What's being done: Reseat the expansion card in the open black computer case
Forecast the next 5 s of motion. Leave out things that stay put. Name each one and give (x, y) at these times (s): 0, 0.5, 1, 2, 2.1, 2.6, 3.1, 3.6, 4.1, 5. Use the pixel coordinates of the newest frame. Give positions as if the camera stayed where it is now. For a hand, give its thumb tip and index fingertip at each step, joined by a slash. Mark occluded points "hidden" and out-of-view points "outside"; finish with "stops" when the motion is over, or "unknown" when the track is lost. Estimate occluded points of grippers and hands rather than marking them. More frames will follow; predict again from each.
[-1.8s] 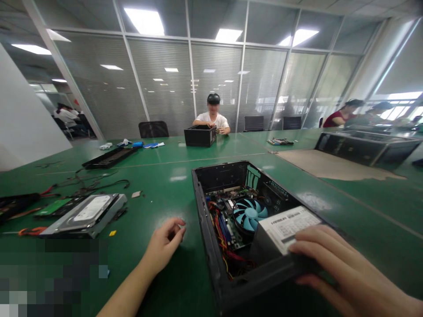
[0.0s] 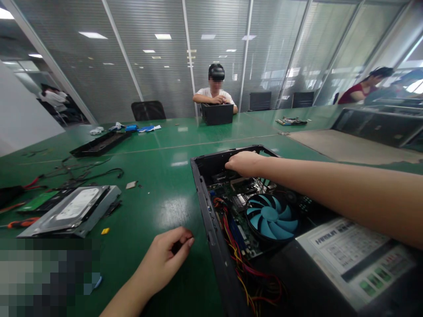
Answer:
black computer case with blue fan: (291, 238) (291, 238) (257, 210) (179, 126) stops
black computer case with dark fan and mesh panel: (217, 114) (217, 114) (217, 114) (217, 114) (217, 114) (265, 146) (267, 154) (295, 254) (297, 250) (298, 251)
blue expansion card: (228, 178) (243, 175) stops
red expansion card: hidden hidden hidden hidden hidden hidden (262, 134) (262, 134) (252, 175) (242, 180)
left hand: (192, 240)/(187, 251) (190, 240)/(188, 250) (136, 229)/(145, 233) (170, 226)/(172, 233) (171, 226)/(172, 230) (173, 227)/(173, 229) (179, 231)/(179, 236) (183, 234)/(182, 240) (196, 309)/outside (186, 267)/(190, 264)
right hand: (238, 170)/(232, 171) (280, 234)/(248, 203) (294, 241)/(268, 209) (238, 192)/(238, 196) (258, 181)/(256, 185) (259, 150)/(264, 133) (260, 161)/(266, 150) unknown

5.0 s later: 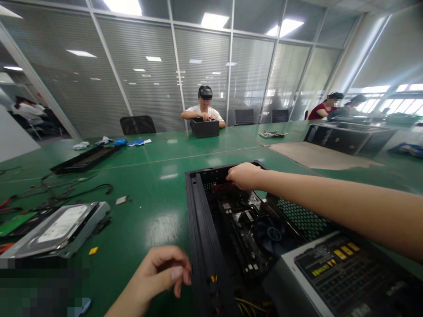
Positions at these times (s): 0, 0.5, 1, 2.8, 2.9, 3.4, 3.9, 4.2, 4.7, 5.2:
black computer case with blue fan: (205, 128) (205, 128) (205, 128) hidden (277, 229) (277, 229) (277, 229) (277, 229) (277, 229) (255, 218)
black computer case with dark fan and mesh panel: (278, 247) (278, 247) (238, 214) (210, 128) stops
red expansion card: (231, 189) (219, 202) stops
left hand: (184, 269)/(187, 268) (186, 273)/(190, 272) (147, 238)/(152, 253) (186, 248)/(182, 262) (186, 251)/(182, 264) (185, 255)/(182, 261) (182, 265)/(186, 255) (188, 261)/(188, 253) (185, 262)/(186, 260) (173, 252)/(174, 263)
right hand: (235, 183)/(231, 183) (255, 234)/(241, 212) (258, 231)/(228, 204) unknown

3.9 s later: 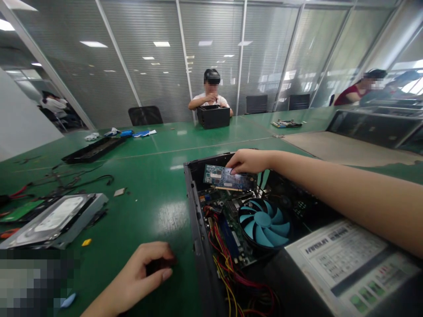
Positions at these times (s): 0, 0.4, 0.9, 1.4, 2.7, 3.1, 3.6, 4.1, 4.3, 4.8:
black computer case with blue fan: (281, 240) (281, 240) (281, 240) (252, 224) (204, 117) stops
black computer case with dark fan and mesh panel: (213, 116) (213, 116) (213, 116) (213, 116) (213, 116) (260, 148) (269, 173) (263, 274) (242, 265) (242, 265)
blue expansion card: (228, 178) (227, 178) (213, 181) (213, 181) hidden hidden hidden hidden hidden hidden
red expansion card: (207, 206) (207, 206) (207, 206) (207, 206) (207, 206) (207, 206) (207, 206) (207, 206) (207, 206) (205, 187)
left hand: (166, 270)/(171, 260) (170, 269)/(172, 259) (168, 269)/(171, 265) (151, 261)/(152, 272) (167, 249)/(170, 252) (164, 250)/(167, 256) (169, 251)/(172, 252) (160, 255)/(161, 260) (159, 249)/(160, 256) (162, 248)/(163, 255)
right hand: (232, 174)/(230, 176) (234, 172)/(230, 170) (239, 206)/(229, 183) (299, 274)/(255, 230) (251, 168)/(253, 145) (261, 154)/(272, 145) (250, 200)/(269, 189) outside outside/(203, 294) (217, 186)/(214, 185)

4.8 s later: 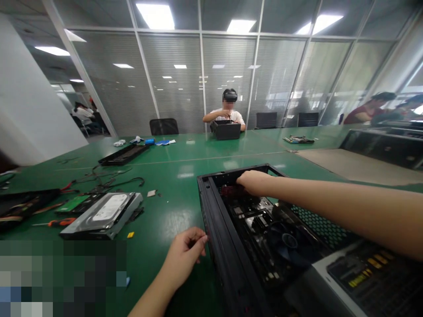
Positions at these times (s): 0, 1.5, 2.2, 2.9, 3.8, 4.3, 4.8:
black computer case with blue fan: (226, 130) (226, 130) (226, 130) (226, 130) (226, 130) (265, 175) (298, 247)
black computer case with dark fan and mesh panel: (291, 247) hidden (234, 125) stops
left hand: (210, 238)/(208, 246) (191, 227)/(189, 239) (194, 235)/(192, 231) (199, 231)/(194, 233) (202, 230)/(194, 239) (202, 225)/(195, 236) (215, 230)/(214, 229)

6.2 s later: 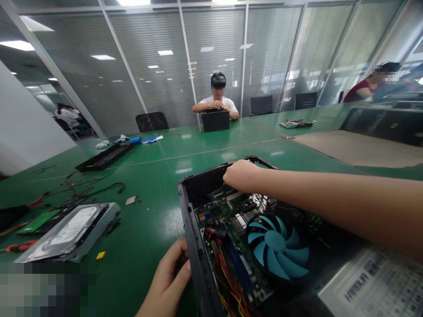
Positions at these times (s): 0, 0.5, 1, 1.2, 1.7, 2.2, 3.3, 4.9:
black computer case with blue fan: (284, 247) (304, 266) (260, 237) (205, 188) (214, 115) stops
black computer case with dark fan and mesh panel: (215, 121) (215, 121) (215, 121) (215, 121) (215, 121) (215, 121) outside (307, 285)
blue expansion card: (227, 190) (206, 231) stops
left hand: (194, 260)/(200, 253) (193, 264)/(197, 267) (143, 256)/(158, 270) (112, 260)/(131, 270) (162, 251)/(169, 267) (179, 249)/(180, 264) (183, 251)/(184, 263) (196, 270)/(196, 275)
right hand: (232, 183)/(232, 183) (259, 242)/(243, 212) (306, 273)/(266, 236) (222, 196)/(206, 171) (192, 196)/(192, 182) (262, 186)/(262, 162) outside unknown

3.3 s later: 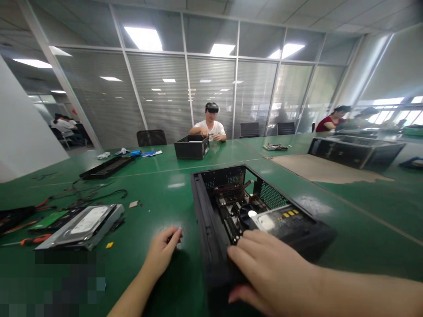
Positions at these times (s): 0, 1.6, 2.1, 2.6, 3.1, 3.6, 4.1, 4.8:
black computer case with blue fan: (192, 147) (192, 147) (192, 147) (192, 147) (192, 147) (192, 147) (247, 171) (276, 206)
black computer case with dark fan and mesh panel: (254, 227) (257, 245) (261, 248) (246, 239) (174, 157) stops
red expansion card: (229, 190) hidden (230, 203) (223, 201) hidden hidden hidden hidden
left hand: (182, 231)/(181, 242) (190, 244)/(190, 250) (189, 243)/(188, 253) (179, 232)/(179, 246) (168, 234)/(170, 250) (181, 235)/(182, 253) (181, 232)/(179, 249) (187, 235)/(184, 248)

